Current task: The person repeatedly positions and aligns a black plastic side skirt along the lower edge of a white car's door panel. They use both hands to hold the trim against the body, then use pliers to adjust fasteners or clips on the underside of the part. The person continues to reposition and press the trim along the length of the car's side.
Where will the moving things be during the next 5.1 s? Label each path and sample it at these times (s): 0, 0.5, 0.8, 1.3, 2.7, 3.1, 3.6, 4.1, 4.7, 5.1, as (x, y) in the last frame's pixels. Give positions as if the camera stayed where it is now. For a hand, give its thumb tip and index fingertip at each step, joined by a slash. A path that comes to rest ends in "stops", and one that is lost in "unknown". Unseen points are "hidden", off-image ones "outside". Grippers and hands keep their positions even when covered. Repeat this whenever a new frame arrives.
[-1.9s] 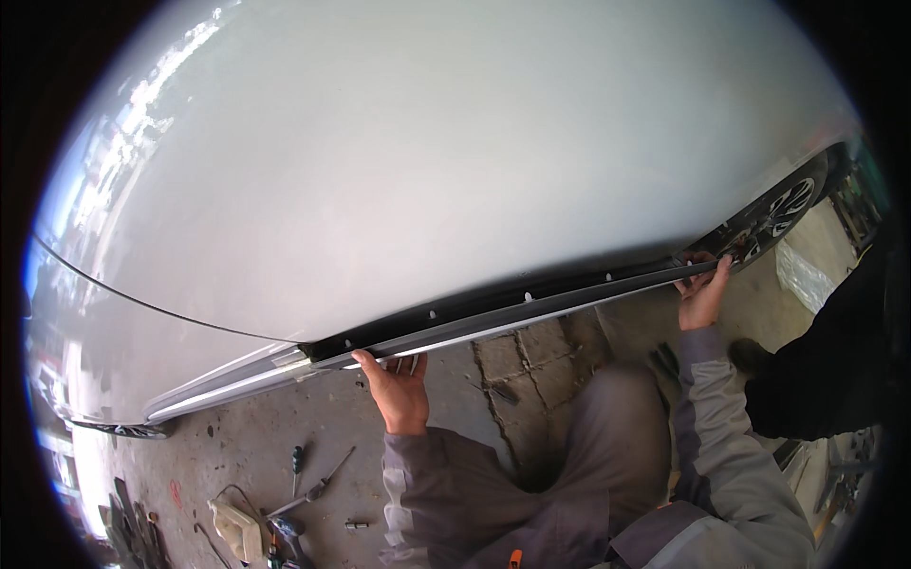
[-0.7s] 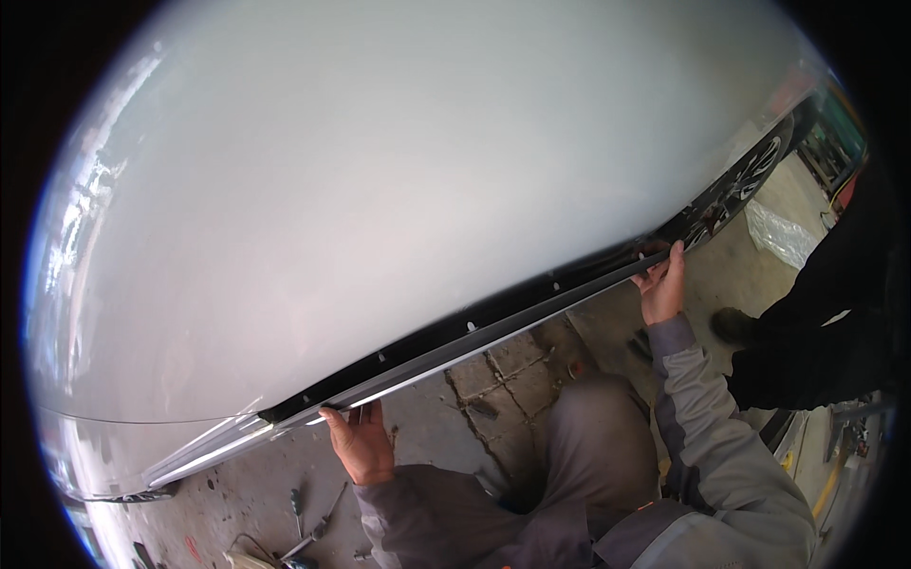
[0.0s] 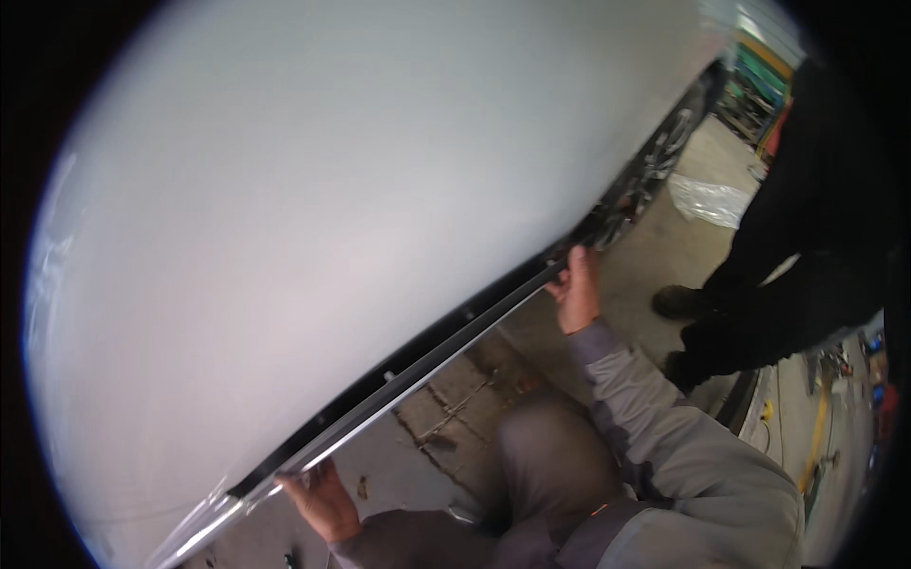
black plastic side skirt trim: (399, 376) (417, 368) (415, 369) (419, 368) (426, 356) (429, 365) (427, 373) (431, 394) (459, 528) (461, 546)
left hand: (275, 484)/(280, 453) (270, 484)/(275, 455) (267, 487)/(276, 458) (269, 489)/(277, 454) (274, 463)/(290, 434) (285, 470)/(289, 431) (287, 479)/(293, 438) (287, 507)/(295, 463) outside/(310, 554) outside
right hand: (575, 249)/(567, 246) (573, 266)/(563, 250) (568, 264)/(560, 259) (567, 268)/(563, 247) (534, 295)/(564, 241) (555, 301)/(569, 262) (560, 307)/(546, 281) (573, 325)/(569, 288) (608, 422)/(592, 391) (576, 414)/(583, 405)

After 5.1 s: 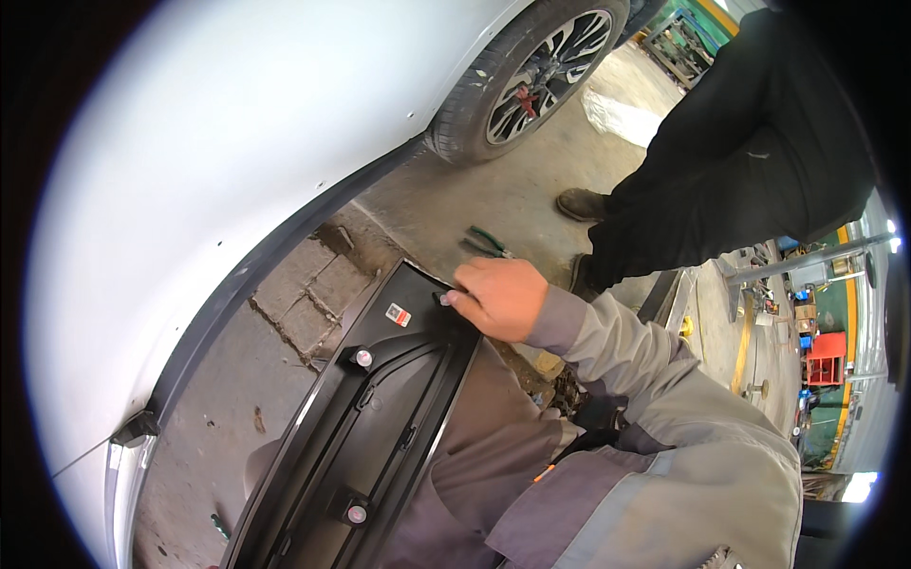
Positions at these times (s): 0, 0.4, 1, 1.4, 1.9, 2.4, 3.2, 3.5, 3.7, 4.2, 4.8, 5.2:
black plastic side skirt trim: (346, 469) (360, 462) (324, 535) (325, 530) (324, 562) (330, 550) outside (357, 537) (373, 499) (365, 439) (276, 316) (260, 284)
left hand: outside/(222, 525) outside/(225, 538) outside outside/(230, 561) outside/(237, 534) outside/(275, 523) outside/(313, 501) outside/(310, 501) outside/(285, 502) (261, 557)/(244, 488) (176, 452)/(174, 392) (157, 424)/(163, 368)
right hand: (456, 300)/(466, 291) (444, 291)/(453, 292) (398, 336)/(415, 322) (392, 317)/(407, 307) (299, 554)/(312, 530) (293, 526)/(318, 500) outside outside outside/(430, 554) (630, 212)/(612, 216) (511, 133)/(457, 144) (479, 121)/(435, 134)

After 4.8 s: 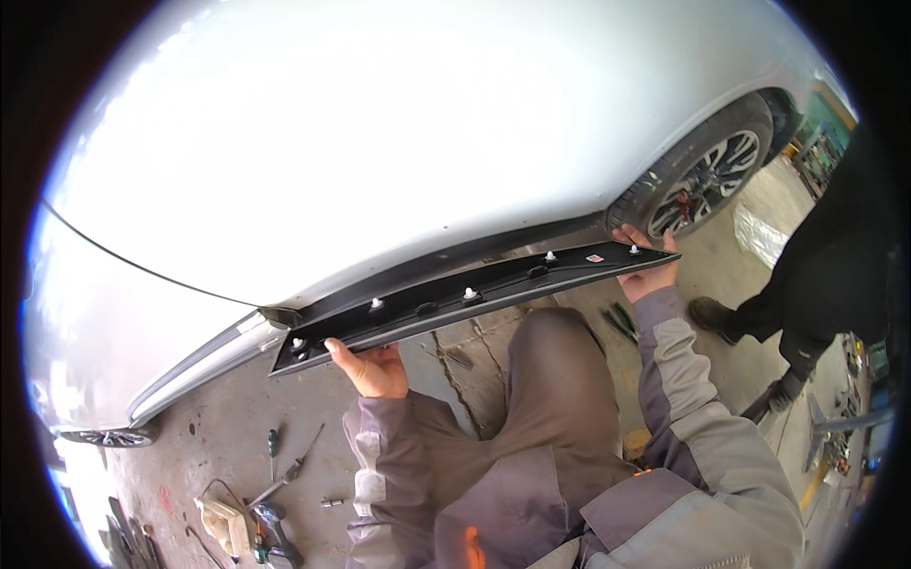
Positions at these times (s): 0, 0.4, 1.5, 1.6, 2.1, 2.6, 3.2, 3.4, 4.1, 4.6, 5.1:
black plastic side skirt trim: (463, 296) (457, 270) (467, 253) (467, 252) (478, 246) (484, 237) (483, 238) (485, 234) (480, 244) (457, 259) (464, 259)
left hand: (322, 347)/(341, 310) (313, 322)/(336, 291) (313, 299)/(340, 289) (311, 297)/(338, 289) (307, 293)/(338, 283) (316, 281)/(345, 270) (315, 283)/(341, 272) (321, 280)/(342, 270) (312, 292)/(334, 288) (311, 294)/(336, 290) (316, 293)/(341, 280)
right hand: (667, 230)/(627, 227) (646, 214)/(612, 214) (579, 239)/(603, 213) (578, 237)/(598, 211) (587, 228)/(603, 205) (590, 227)/(603, 207) (592, 225)/(606, 204) (600, 225)/(622, 197) (592, 220)/(605, 224) (502, 269)/(525, 237) (497, 274)/(531, 228)

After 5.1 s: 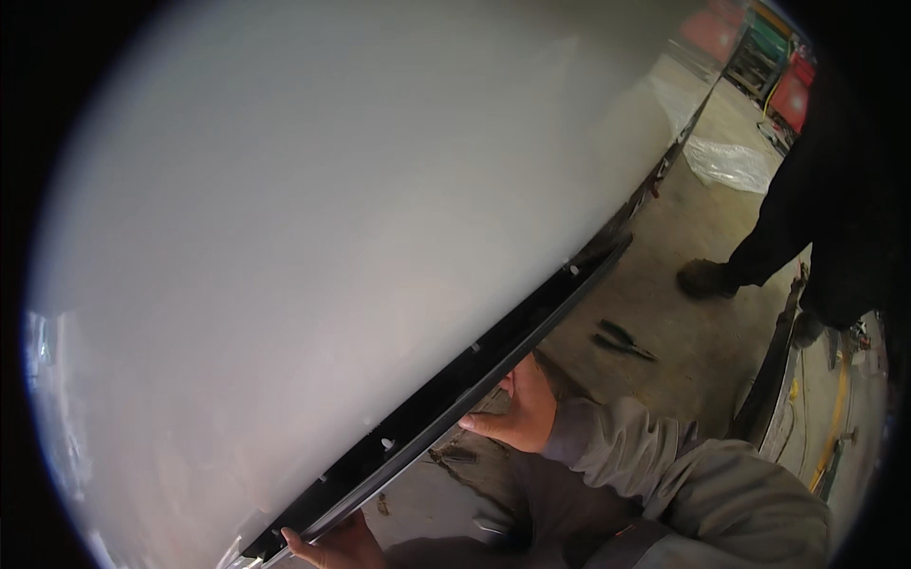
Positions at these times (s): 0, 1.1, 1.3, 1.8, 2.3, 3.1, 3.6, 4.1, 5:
black plastic side skirt trim: (416, 421) (398, 430) (397, 427) (395, 433) (398, 429) (397, 422) (421, 446) (482, 556) (508, 556)
green-handled needle-nose pliers: (623, 341) (623, 341) (623, 341) (623, 341) (623, 341) (623, 341) (623, 341) (623, 341) (606, 333)
left hand: (282, 530)/(296, 495) (290, 522)/(310, 493) (291, 521)/(308, 491) (287, 526)/(301, 489) (287, 522)/(298, 486) (287, 522)/(301, 490) (321, 560)/(316, 515) outside (498, 545)/(477, 535)
right hand: (464, 425)/(483, 336) (469, 382)/(494, 348) (468, 376)/(494, 342) (468, 376)/(490, 349) (503, 367)/(484, 338) (469, 359)/(466, 344) (521, 407)/(499, 396) (552, 558)/(541, 553) (614, 323)/(622, 324)

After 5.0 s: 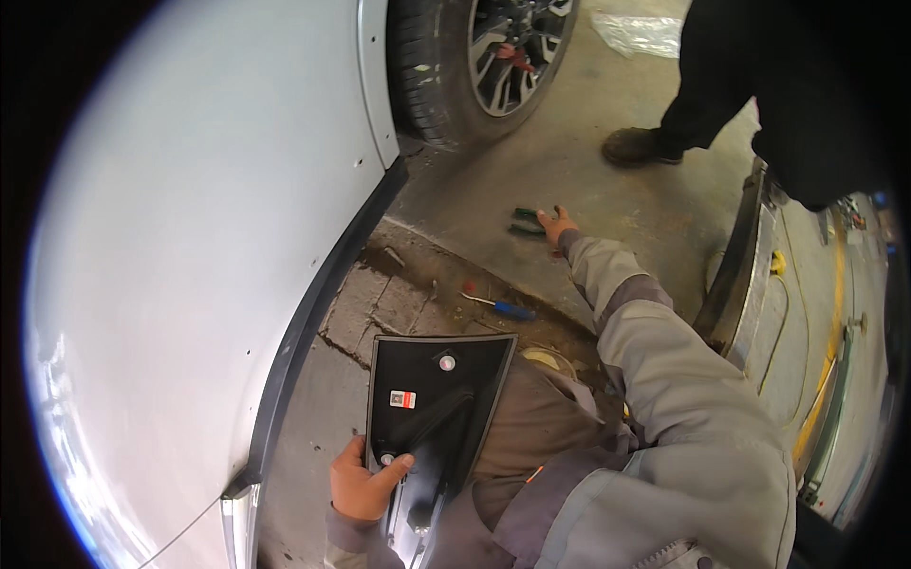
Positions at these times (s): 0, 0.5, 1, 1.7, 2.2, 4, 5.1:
black plastic side skirt trim: (424, 469) (413, 476) (420, 488) (414, 488) (416, 490) (419, 492) (426, 491)
green-handled needle-nose pliers: (538, 225) (567, 255) (543, 355) (482, 381) (453, 348) (445, 356) (470, 354)
left hand: (407, 457)/(390, 449) (399, 461)/(371, 464) (398, 455)/(369, 469) (385, 448)/(360, 457) (392, 449)/(361, 460) (394, 448)/(365, 463) (404, 448)/(373, 456)
right hand: (539, 211)/(554, 212) (558, 254)/(571, 235) (548, 379)/(531, 368) (524, 421)/(505, 401) (497, 393)/(495, 369) (486, 405)/(490, 382) (516, 418)/(505, 373)

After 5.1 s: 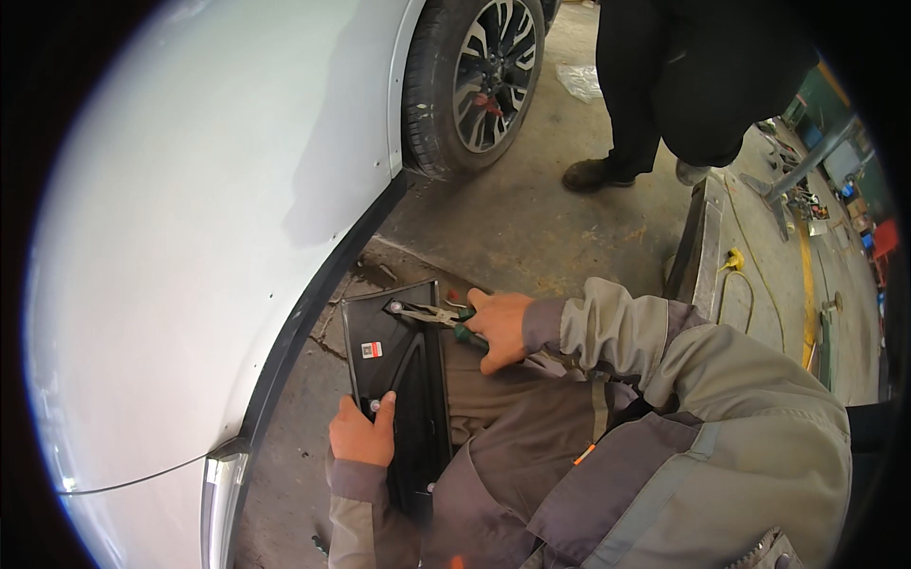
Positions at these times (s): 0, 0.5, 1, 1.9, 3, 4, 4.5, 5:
black plastic side skirt trim: (408, 444) (407, 443) (409, 439) (413, 455) (423, 451) (421, 442) (379, 435) (326, 330)
green-handled needle-nose pliers: (448, 317) (447, 324) (444, 328) (442, 387) (435, 387) hidden hidden hidden
left hand: (390, 395)/(361, 410) (388, 398)/(363, 409) (391, 397)/(363, 414) (403, 435)/(377, 397) (393, 409)/(379, 400) (339, 568)/(312, 551) outside (268, 497)/(258, 468)
right hand: (488, 367)/(478, 336) (482, 371)/(477, 344) (481, 375)/(482, 351) (502, 411)/(483, 382) (495, 402)/(479, 381) (435, 251)/(411, 248) (424, 232)/(418, 233) (444, 160)/(441, 155)

